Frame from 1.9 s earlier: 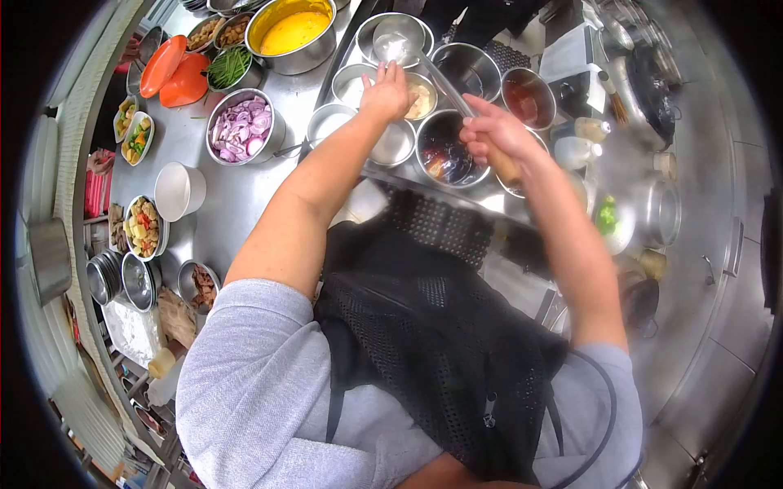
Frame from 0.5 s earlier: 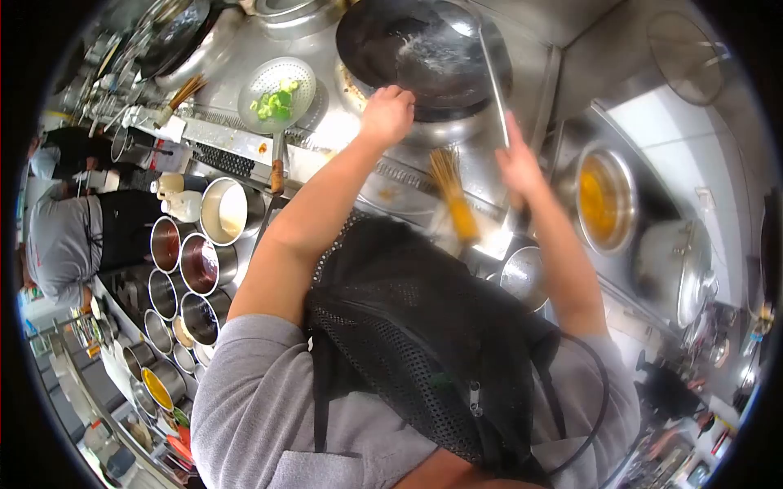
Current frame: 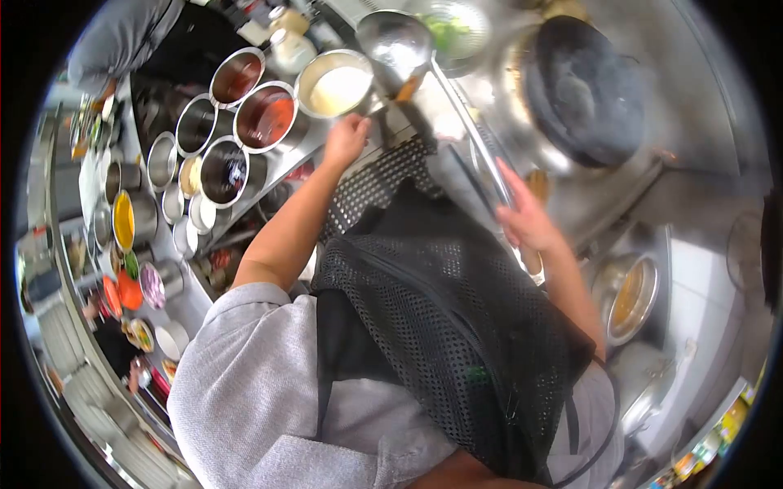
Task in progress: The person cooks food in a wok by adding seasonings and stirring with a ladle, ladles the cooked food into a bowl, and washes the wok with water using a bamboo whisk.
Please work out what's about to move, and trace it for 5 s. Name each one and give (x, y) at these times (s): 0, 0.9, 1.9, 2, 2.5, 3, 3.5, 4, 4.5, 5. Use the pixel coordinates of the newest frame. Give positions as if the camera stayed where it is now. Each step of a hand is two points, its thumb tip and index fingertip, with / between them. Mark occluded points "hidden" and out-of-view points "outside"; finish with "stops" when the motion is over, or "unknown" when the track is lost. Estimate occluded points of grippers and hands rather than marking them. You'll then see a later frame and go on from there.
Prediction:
long steel ladle with wooden handle: (450, 98) (383, 134) (615, 151) (612, 146) (610, 128) (594, 137) (614, 152) (597, 142) (609, 125) (606, 144)
stained white cloth: (443, 116) (443, 116) (443, 116) (474, 112) hidden hidden hidden hidden hidden (467, 121)
left hand: (369, 120)/(365, 131) (332, 110)/(339, 117) (461, 107)/(460, 99) (499, 107)/(503, 101) (574, 128)/(571, 125) (577, 128)/(576, 127) (573, 132)/(579, 131) (512, 113)/(536, 101) (563, 96)/(566, 115) (661, 419)/(664, 402)
right hand: (500, 214)/(497, 164) (436, 184)/(402, 134) (602, 204)/(623, 170) (596, 201)/(615, 170) (577, 181)/(602, 162) (568, 193)/(594, 174) (576, 193)/(591, 183) (587, 178)/(591, 166) (573, 151)/(591, 149) (577, 182)/(594, 175)

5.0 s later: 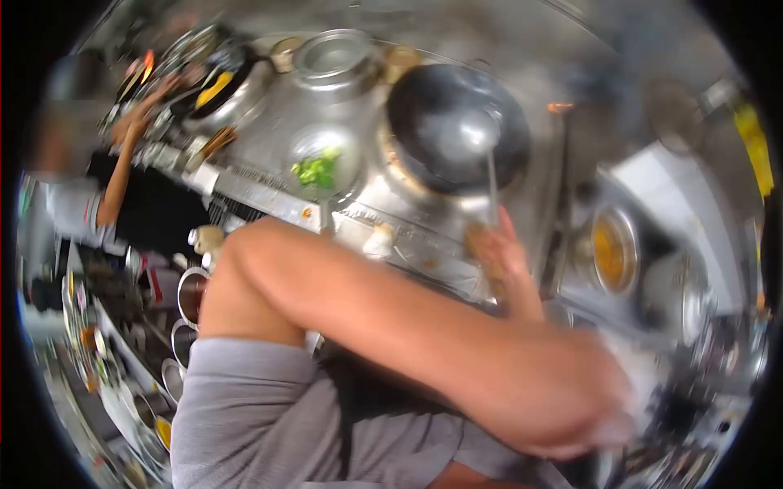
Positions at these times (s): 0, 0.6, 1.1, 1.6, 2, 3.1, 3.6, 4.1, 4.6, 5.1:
long steel ladle with wooden handle: (492, 177) (484, 170) (481, 176) (513, 190) (471, 145) (606, 280) (540, 200) (493, 210) (496, 182) (492, 174)
black wok: (456, 128) (456, 128) (456, 128) (456, 128) (456, 128) (456, 128) (456, 128) (454, 144) stops
perforated steel strainer with handle: (323, 167) (323, 167) (323, 167) (326, 163) (427, 80) (321, 163) stops
green broccoli florets: (316, 170) (316, 170) (316, 170) (321, 170) (423, 83) (454, 138) (454, 138) (455, 142) (454, 146) (453, 135)
stained white cloth: (379, 241) (379, 241) (379, 241) (379, 241) (379, 241) (387, 235) (421, 182) (435, 219) (423, 211) (424, 207)
left hand: (582, 440)/(584, 425) (508, 404)/(549, 381) (354, 237)/(345, 216) (333, 219)/(330, 220) (387, 173)/(374, 145) (382, 245)/(380, 225) (419, 161)/(430, 174) (439, 194)/(445, 199) (426, 197)/(428, 202) (430, 197)/(429, 208)
right hand: (488, 232)/(501, 208) (469, 217)/(487, 195) (488, 231)/(494, 206) (512, 267)/(525, 234) (466, 194)/(480, 171) (585, 307)/(604, 301) (521, 292)/(542, 261) (549, 298)/(546, 250) (529, 276)/(533, 234) (516, 250)/(518, 214)

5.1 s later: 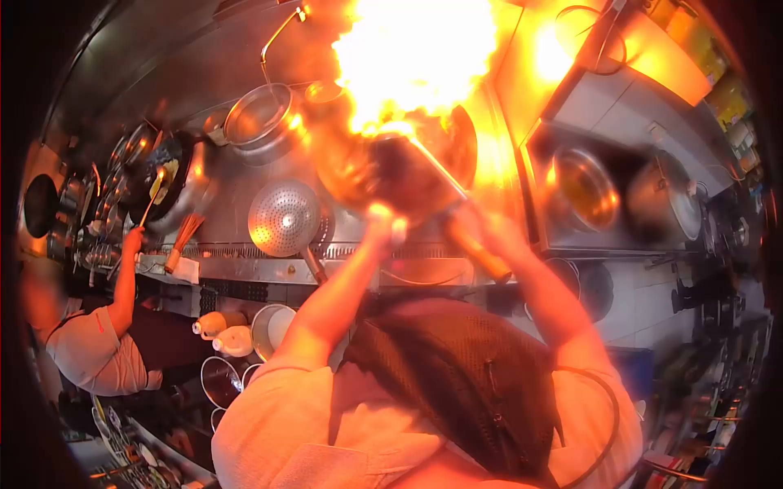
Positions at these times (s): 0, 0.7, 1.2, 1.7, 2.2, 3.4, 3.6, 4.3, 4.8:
long steel ladle with wooden handle: (440, 169) (457, 189) (443, 174) (399, 169) (419, 160) outside outside outside (406, 384)
green broccoli florets: (391, 149) (383, 136) (373, 153) (378, 131) (389, 121) outside outside outside outside
stained white cloth: (391, 224) (389, 219) (364, 195) (368, 191) (370, 217) hidden hidden hidden hidden
small steel bowl: hidden hidden hidden hidden hidden outside outside outside (316, 450)
brown meat pieces: hidden hidden hidden hidden hidden outside outside outside (314, 442)
left hand: (394, 212)/(397, 222) (384, 207)/(391, 208) (366, 184)/(371, 187) (383, 190)/(383, 191) (368, 202)/(376, 207) (405, 475)/(390, 486) outside outside (315, 472)/(315, 473)
right hand: (490, 228)/(479, 195) (534, 245)/(517, 209) (486, 249)/(485, 206) (422, 204)/(416, 200) (456, 191)/(452, 188) outside outside outside (482, 426)/(456, 406)

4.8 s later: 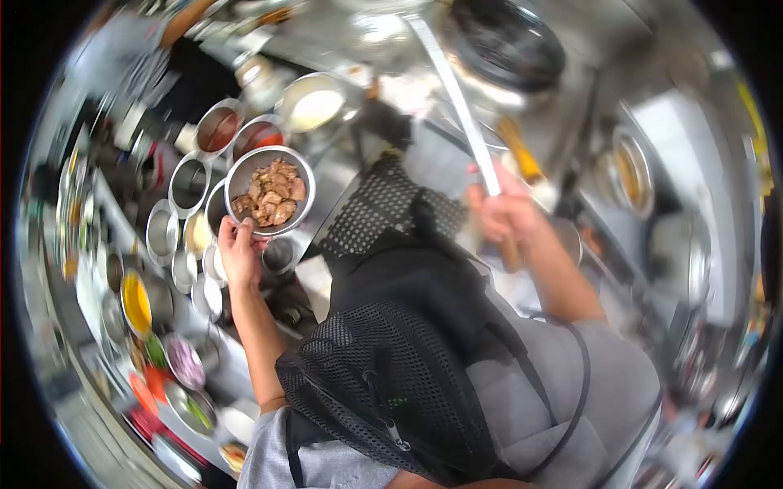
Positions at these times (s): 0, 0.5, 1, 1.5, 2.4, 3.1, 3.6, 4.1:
long steel ladle with wooden handle: (450, 88) (641, 190) (585, 83) (546, 56) (432, 28) (308, 131) (430, 47) (549, 45)
small steel bowl: (269, 191) (491, 57) (505, 11) (512, 9) (356, 61) (299, 182) (342, 51) outside
brown meat pieces: (269, 194) (466, 65) (484, 22) (497, 49) stops
left hand: (247, 218)/(245, 221) (464, 54)/(460, 56) (492, 12)/(486, 14) (492, 14)/(493, 10) (350, 82)/(348, 85) (290, 197)/(289, 204) (319, 56)/(322, 64) (475, 9)/(467, 6)
right hand: (489, 204)/(471, 168) (630, 220)/(639, 215) (575, 122)/(588, 110) (549, 111)/(559, 86) (477, 65)/(457, 42) (356, 140)/(331, 127) (493, 108)/(469, 78) (555, 84)/(559, 62)

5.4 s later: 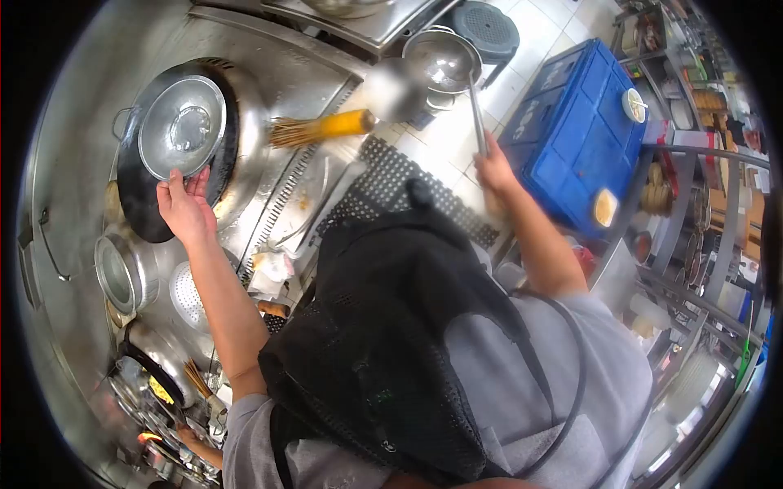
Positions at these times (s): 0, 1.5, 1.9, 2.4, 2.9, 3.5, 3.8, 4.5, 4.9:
long steel ladle with wooden handle: (476, 112) (244, 135) (235, 130) (227, 127) (168, 143) (164, 152) (177, 291) (373, 443) (406, 458)
small steel bowl: (182, 127) (134, 287) (121, 342) (137, 324) (166, 336) (164, 341) (247, 405) (553, 385) (554, 414)
left hand: (175, 170)/(179, 177) (159, 276)/(166, 280) (149, 313)/(155, 319) (173, 304)/(181, 313) (200, 320)/(201, 326) (196, 317)/(199, 324) (270, 378)/(279, 380) (555, 365)/(551, 362) (482, 422)/(481, 418)
right hand: (476, 158)/(487, 133) (341, 155)/(304, 130) (232, 155)/(208, 126) (275, 120)/(226, 115) (254, 126)/(208, 117) (255, 150)/(227, 129) (227, 252)/(218, 264) (373, 412)/(376, 417) (409, 436)/(410, 435)

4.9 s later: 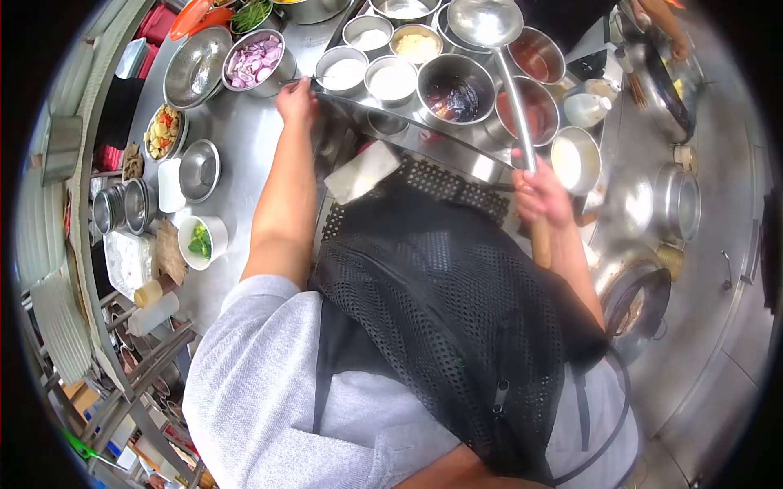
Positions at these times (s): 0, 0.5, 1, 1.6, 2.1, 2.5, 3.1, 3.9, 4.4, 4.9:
long steel ladle with wooden handle: (511, 92) (526, 89) (521, 92) (525, 87) (511, 94) (493, 98) (497, 88) (507, 90) (519, 96) (508, 121)
small metal spoon: (313, 77) (371, 57) (405, 58) (403, 56) (382, 46) (368, 3) (361, 16) (388, 19) (394, 17) (355, 23)
left hand: (304, 78)/(305, 80) (311, 81)/(311, 80) (382, 62)/(380, 67) (381, 58)/(381, 64) (348, 60)/(356, 63) (348, 14)/(347, 21) (337, 31)/(345, 32) (389, 32)/(383, 40) (372, 29)/(379, 34) (312, 52)/(316, 57)
right hand: (529, 172)/(515, 152) (537, 155)/(527, 137) (533, 160)/(525, 144) (535, 158)/(529, 143) (533, 173)/(521, 154) (526, 186)/(517, 155) (521, 176)/(515, 146) (527, 172)/(521, 141) (535, 183)/(531, 151) (535, 216)/(530, 180)

